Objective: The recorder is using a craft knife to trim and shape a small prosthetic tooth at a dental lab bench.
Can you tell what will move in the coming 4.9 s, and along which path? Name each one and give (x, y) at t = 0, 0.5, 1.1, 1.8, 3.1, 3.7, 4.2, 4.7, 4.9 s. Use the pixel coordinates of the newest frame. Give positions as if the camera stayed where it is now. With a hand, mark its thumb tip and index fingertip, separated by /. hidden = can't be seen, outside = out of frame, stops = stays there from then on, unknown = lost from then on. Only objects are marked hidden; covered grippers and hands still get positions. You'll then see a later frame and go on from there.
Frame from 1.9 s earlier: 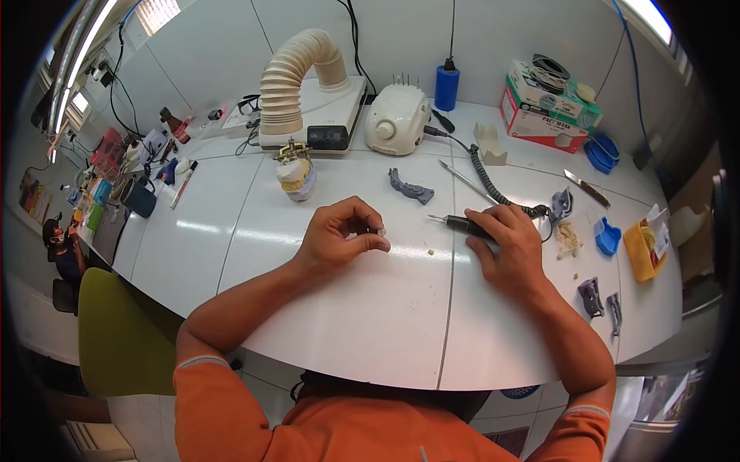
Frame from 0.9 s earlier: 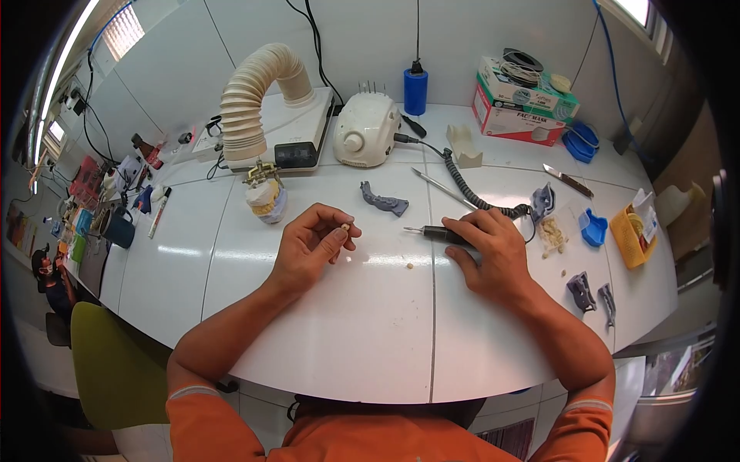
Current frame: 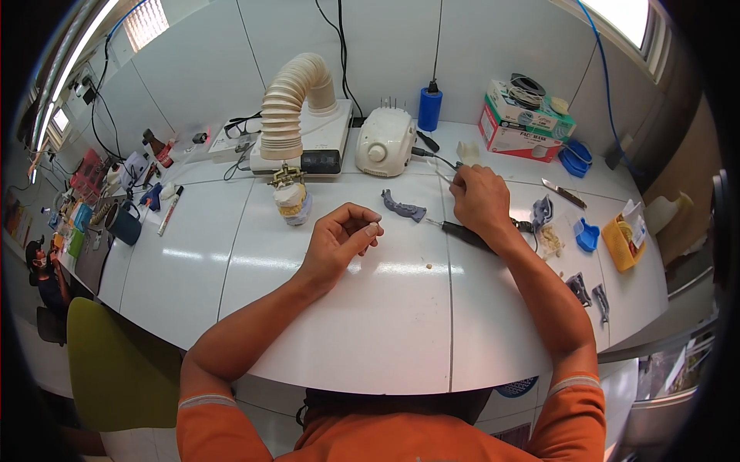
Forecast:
silver craft knife: (460, 188) (448, 249) (464, 273) (458, 285) (450, 285) (455, 282) (465, 271) (467, 279) (465, 282)
small prosthetic tooth: (375, 224) (380, 239) (392, 273) (398, 282) (407, 290) (411, 298) (406, 288) stops
left hand: (374, 230)/(377, 222) (381, 247)/(377, 234) (388, 283)/(388, 271) (396, 291)/(394, 277) (398, 298)/(399, 284) (404, 308)/(405, 294) (399, 297)/(399, 282) (394, 292)/(395, 282) (399, 290)/(398, 280)
right hand: (459, 197)/(461, 191) (447, 248)/(436, 236) (447, 275)/(447, 265) (434, 281)/(424, 278) (412, 300)/(415, 280) (417, 300)/(420, 277) (440, 270)/(426, 257) (439, 281)/(431, 270) (436, 286)/(429, 272)

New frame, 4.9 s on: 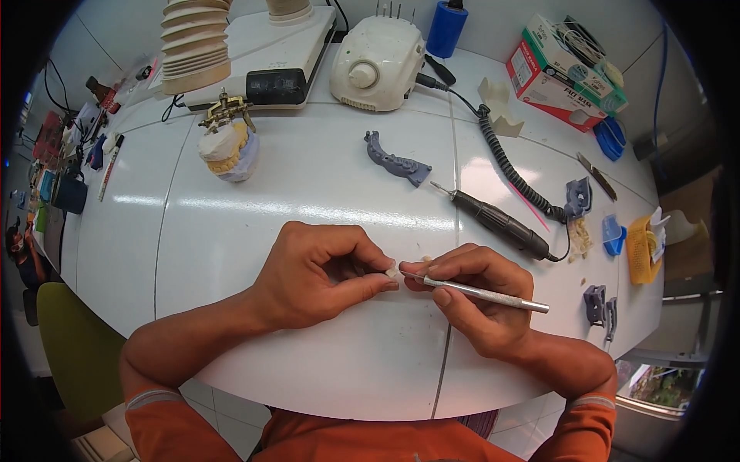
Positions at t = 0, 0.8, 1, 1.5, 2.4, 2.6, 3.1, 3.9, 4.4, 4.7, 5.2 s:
silver craft knife: (476, 292) (475, 295) (475, 296) (475, 298) (474, 306) (474, 308) (468, 287) (457, 295) (452, 302) (460, 307) (459, 318)
small prosthetic tooth: (392, 274) (391, 271) (393, 273) (393, 278) (392, 279) (393, 277) (375, 275) (369, 279) (369, 280) (381, 288) (381, 290)
left hand: (382, 284)/(381, 270) (383, 280)/(381, 268) (385, 283)/(382, 272) (383, 287)/(382, 275) (379, 288)/(383, 276) (380, 287)/(383, 274) (369, 282)/(369, 266) (361, 297)/(364, 275) (358, 291)/(360, 275) (369, 300)/(371, 286) (368, 302)/(372, 288)
right hand: (434, 291)/(427, 269) (439, 289)/(424, 273) (438, 290)/(422, 278) (439, 290)/(425, 283) (436, 296)/(423, 287) (435, 295)/(422, 286) (426, 286)/(425, 264) (412, 297)/(412, 280) (416, 303)/(409, 285) (423, 307)/(416, 292) (426, 310)/(415, 297)

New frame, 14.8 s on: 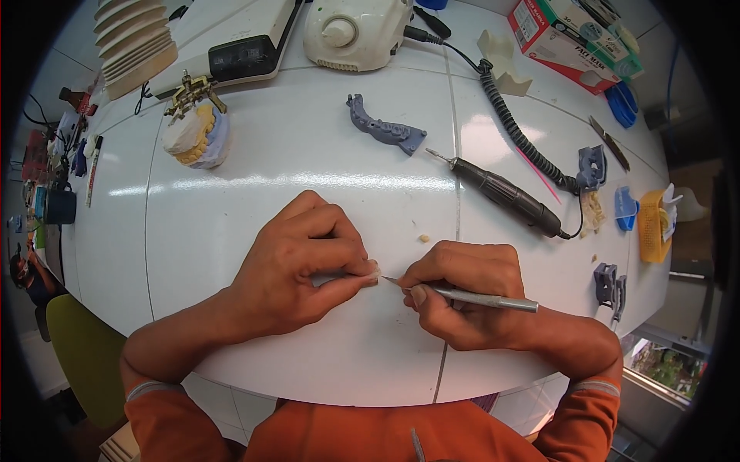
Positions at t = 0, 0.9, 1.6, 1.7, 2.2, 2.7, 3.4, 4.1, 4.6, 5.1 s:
silver craft knife: (461, 296) (460, 292) (478, 237) (478, 232) (493, 214) (470, 237) (454, 316) (453, 323) (424, 352) (426, 353)
small prosthetic tooth: (376, 271) (376, 269) (369, 232) (363, 222) (360, 208) (356, 231) (346, 305) (346, 312) stops
left hand: (360, 283)/(360, 275) (360, 283)/(361, 274) (356, 244)/(360, 229) (356, 233)/(362, 217) (360, 218)/(363, 202) (354, 245)/(347, 227) (335, 318)/(338, 295) (333, 323)/(334, 300) (333, 327)/(339, 307) (332, 326)/(339, 308)
right hand: (421, 291)/(411, 282) (426, 286)/(412, 280) (435, 236)/(420, 223) (438, 229)/(422, 214) (453, 208)/(440, 190) (432, 237)/(425, 221) (419, 306)/(424, 293) (418, 319)/(414, 304) (396, 342)/(390, 326) (396, 339)/(388, 324)

